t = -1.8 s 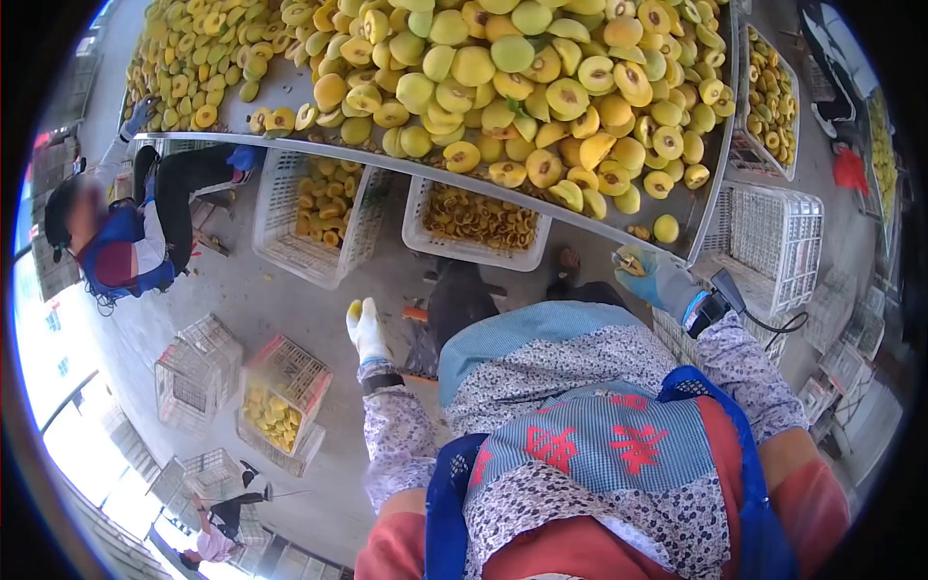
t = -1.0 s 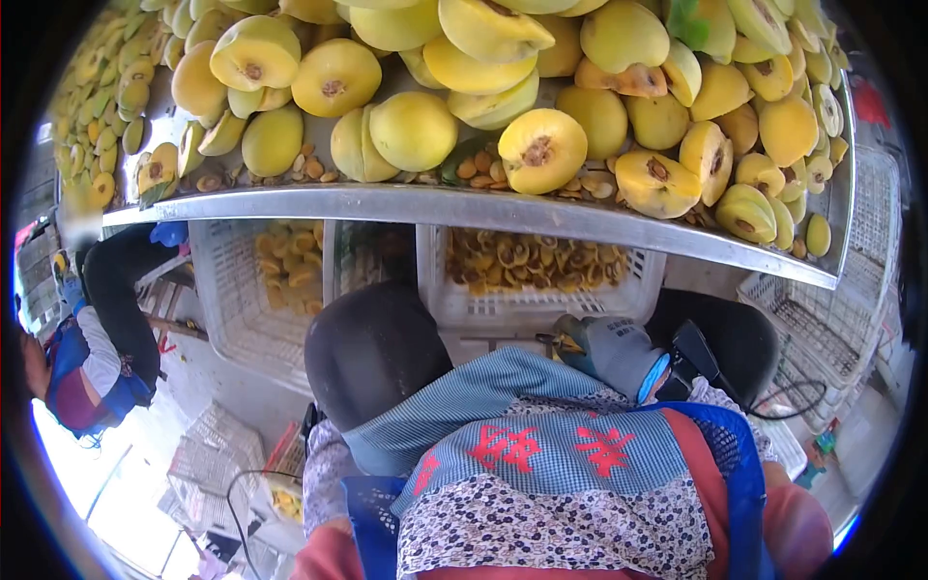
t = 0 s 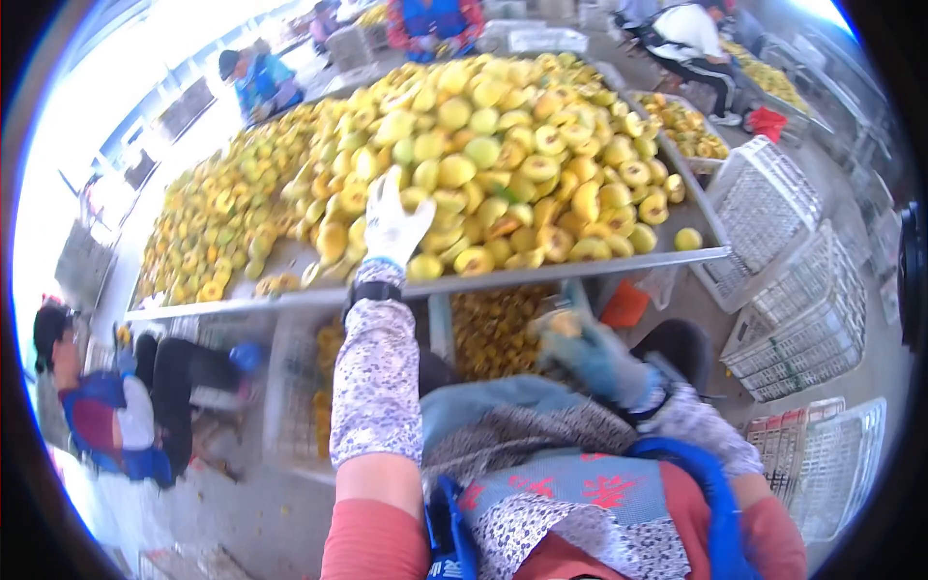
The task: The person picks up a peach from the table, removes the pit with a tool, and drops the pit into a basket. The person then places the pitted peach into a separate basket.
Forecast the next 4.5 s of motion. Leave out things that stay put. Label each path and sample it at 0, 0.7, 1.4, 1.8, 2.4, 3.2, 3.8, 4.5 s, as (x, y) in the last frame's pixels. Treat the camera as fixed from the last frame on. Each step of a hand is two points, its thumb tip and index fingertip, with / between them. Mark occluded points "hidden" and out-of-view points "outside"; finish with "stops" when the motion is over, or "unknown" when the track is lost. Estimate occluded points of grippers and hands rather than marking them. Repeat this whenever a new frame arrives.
small metal pitting tool: (555, 320) (492, 292) (504, 284) (498, 296) (529, 304) (504, 311) (521, 288) (509, 275)
yellow peach half: (407, 210) (463, 291) (485, 287) (485, 291) (508, 301) hidden hidden hidden
yellow peach half: hidden hidden hidden hidden hidden hidden (404, 177) (512, 258)
left hand: (423, 206)/(396, 179) (491, 286)/(477, 266) (518, 266)/(496, 248) (512, 267)/(499, 254) (506, 258)/(534, 271) (385, 227)/(366, 208) (425, 185)/(407, 180) (528, 255)/(504, 229)
right hand: (554, 337)/(545, 326) (498, 311)/(501, 297) (505, 306)/(513, 292) (496, 315)/(501, 299) (525, 316)/(527, 340) (506, 323)/(514, 317) (519, 303)/(524, 290) (512, 296)/(518, 283)

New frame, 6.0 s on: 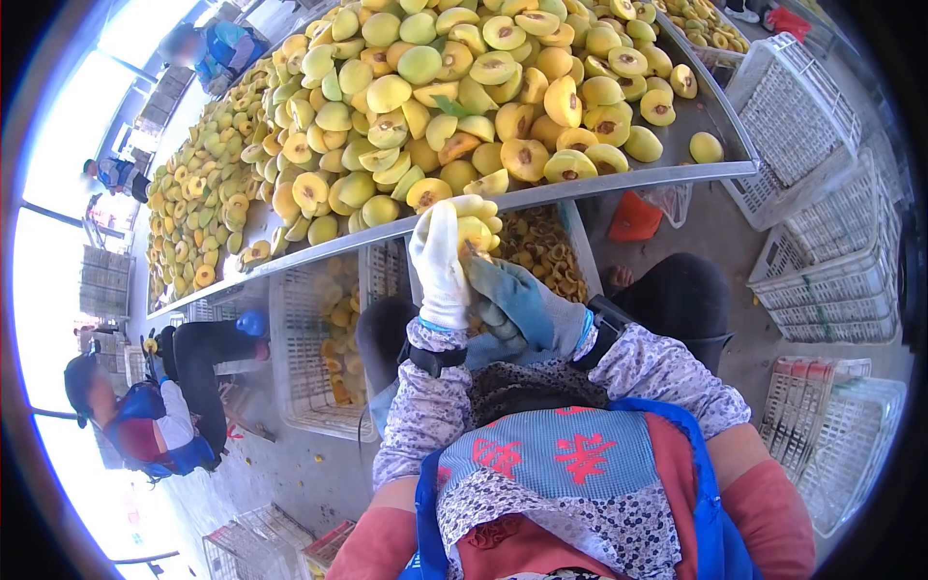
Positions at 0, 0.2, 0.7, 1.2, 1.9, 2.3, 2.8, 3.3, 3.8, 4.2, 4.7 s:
small metal pitting tool: (476, 257) (481, 267) (470, 264) (485, 243) (505, 210) (478, 248) (484, 254) (483, 256) (468, 253) (472, 251) (484, 264)
yellow peach half: (471, 236) (471, 247) (474, 244) (265, 252) hidden hidden hidden hidden hidden hidden hidden
orange-yellow peach half: hidden hidden hidden hidden (451, 180) (449, 222) (455, 230) (442, 234) (453, 243) (463, 242) (473, 251)
left hand: (447, 207)/(474, 203) (447, 219)/(479, 221) (447, 208)/(490, 227) (300, 239)/(283, 238) (430, 156)/(450, 145) (423, 204)/(460, 195) (446, 216)/(453, 194) (464, 219)/(432, 211) (449, 218)/(446, 216) (459, 220)/(454, 212) (462, 215)/(488, 216)
right hand: (477, 264)/(466, 297) (471, 280)/(480, 300) (481, 286)/(494, 320) (494, 248)/(493, 282) (508, 214)/(510, 262) (471, 252)/(472, 281) (473, 281)/(472, 282) (484, 264)/(487, 284) (475, 272)/(495, 262) (469, 269)/(481, 271) (480, 289)/(484, 282)

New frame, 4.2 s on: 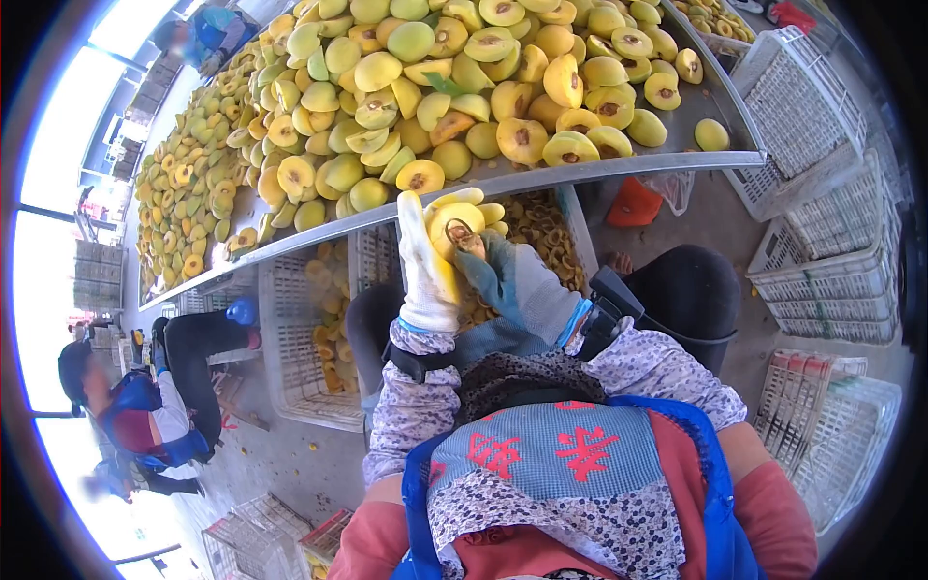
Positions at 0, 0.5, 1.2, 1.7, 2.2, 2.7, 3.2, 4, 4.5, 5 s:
small metal pitting tool: (465, 238) (479, 252) (470, 263) (488, 267) (492, 251) (500, 240) (520, 221) (480, 203) (472, 216) (482, 230)
orange-yellow peach half: (455, 229) (466, 239) (459, 242) (488, 241) (323, 247) hidden hidden hidden hidden hidden
yellow peach half: (419, 178) (419, 178) (419, 178) (419, 178) (419, 178) (418, 159) (415, 179) (456, 192) (461, 207) (470, 213)
left hand: (451, 206)/(446, 196) (454, 200)/(482, 201) (458, 227)/(467, 209) (460, 201)/(501, 219) (286, 225)/(304, 209) (444, 169)/(423, 162) (432, 188)/(416, 169) (452, 201)/(437, 167) (444, 186)/(455, 170) (424, 175)/(470, 168)
right hand: (462, 257)/(475, 258) (474, 278)/(478, 270) (474, 284)/(476, 312) (476, 291)/(501, 311) (489, 267)/(494, 309) (496, 236)/(490, 274) (510, 235)/(508, 254) (479, 226)/(479, 222) (471, 235)/(482, 236) (471, 267)/(473, 250)

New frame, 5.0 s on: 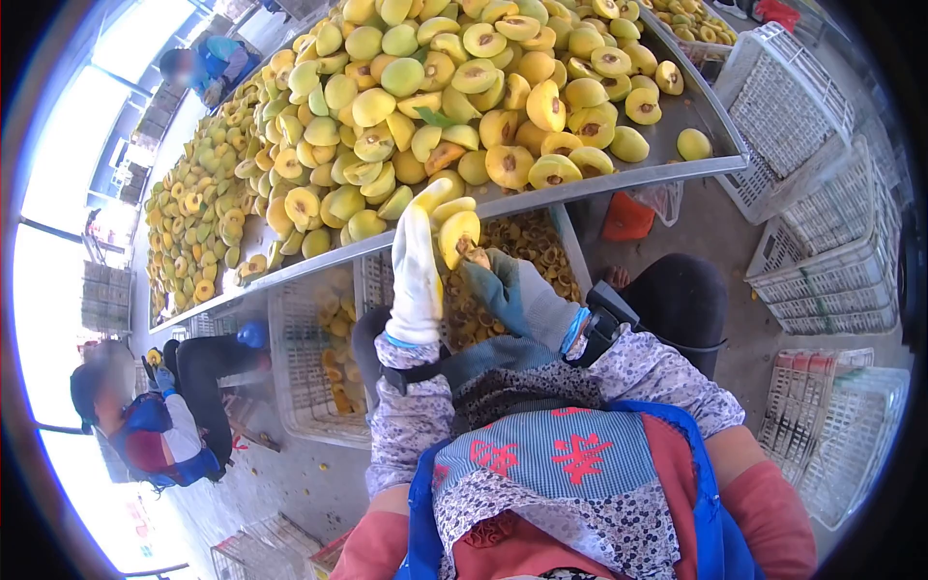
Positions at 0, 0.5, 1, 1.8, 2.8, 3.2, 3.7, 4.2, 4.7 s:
small metal pitting tool: (473, 252) (450, 279) (478, 249) (453, 217) (457, 250) (452, 268) (483, 263) (500, 249) (458, 228)
yellow peach half: (458, 238) (443, 255) hidden hidden hidden hidden hidden hidden hidden
yellow peach half: hidden hidden hidden (386, 193) (449, 233) (450, 253) hidden hidden hidden
yellow peach half: hidden hidden hidden hidden hidden (434, 201) (434, 201) (439, 197) (446, 217)
left hand: (415, 205)/(458, 196) (405, 209)/(446, 225) (319, 179)/(309, 192) (384, 183)/(366, 166) (453, 223)/(441, 202) (417, 211)/(450, 223) (287, 259)/(270, 265) (447, 198)/(436, 178) (457, 212)/(426, 182)
right hand: (463, 287)/(466, 272) (466, 293)/(479, 334) (473, 258)/(471, 297) (446, 230)/(448, 258) (449, 265)/(447, 274) (458, 310)/(469, 326) (479, 284)/(493, 292) (494, 263)/(501, 261) (454, 251)/(454, 241)

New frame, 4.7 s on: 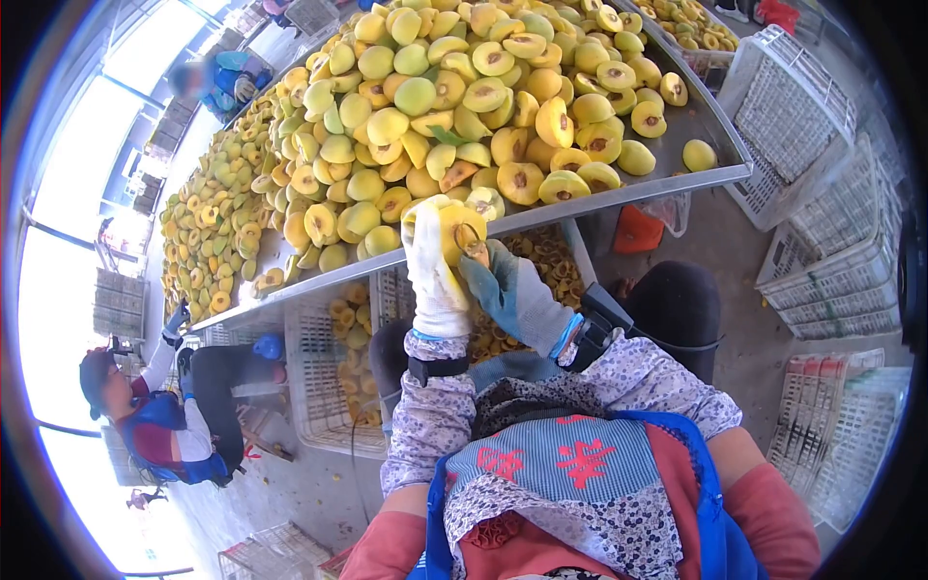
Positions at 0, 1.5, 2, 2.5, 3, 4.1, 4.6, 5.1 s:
small metal pitting tool: (471, 244) (465, 283) (488, 279) (485, 242) (473, 247) (476, 278) (485, 289) (486, 278)
yellow peach half: (460, 233) (455, 261) hidden hidden hidden hidden hidden hidden
yellow peach half: (420, 221) (420, 221) (420, 221) (432, 213) (458, 241) (479, 264) (491, 274) hidden
left hand: (469, 228)/(440, 200) (409, 225)/(442, 228) (391, 213)/(373, 216) (434, 206)/(420, 193) (474, 238)/(455, 213) (457, 226)/(488, 242) (474, 235)/(499, 253) (297, 269)/(297, 267)
right hand: (467, 266)/(468, 256) (482, 320)/(469, 316) (478, 276)/(489, 310) (480, 257)/(479, 256) (467, 261)/(459, 263) (485, 354)/(486, 327) (481, 300)/(502, 336) (489, 274)/(491, 326)

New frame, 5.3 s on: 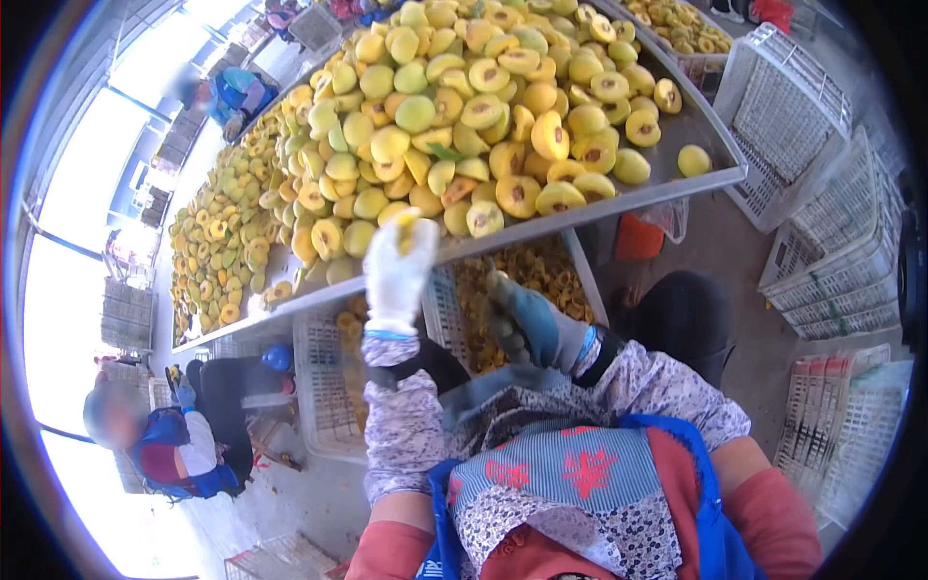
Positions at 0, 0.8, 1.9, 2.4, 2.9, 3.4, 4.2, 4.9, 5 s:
small metal pitting tool: (493, 275) (496, 241) (484, 272) (492, 276) (493, 271) (493, 278) (496, 282) (503, 301) (497, 300)
greenish-yellow peach half: (402, 225) (471, 226) (472, 261) (483, 264) (479, 261) (482, 267) (488, 269) (503, 277) (501, 275)
left hand: (426, 228)/(409, 214) (459, 230)/(458, 213) (450, 244)/(470, 230) (451, 241)/(482, 230) (444, 245)/(476, 229) (450, 247)/(479, 237) (462, 247)/(491, 238) (494, 248)/(512, 261) (487, 248)/(507, 260)
right hand: (496, 275)/(489, 317) (491, 262)/(487, 253) (472, 297)/(469, 284) (485, 286)/(472, 296) (484, 289)/(483, 281) (486, 291)/(474, 300) (488, 300)/(502, 294) (494, 314)/(494, 307) (492, 311)/(491, 308)

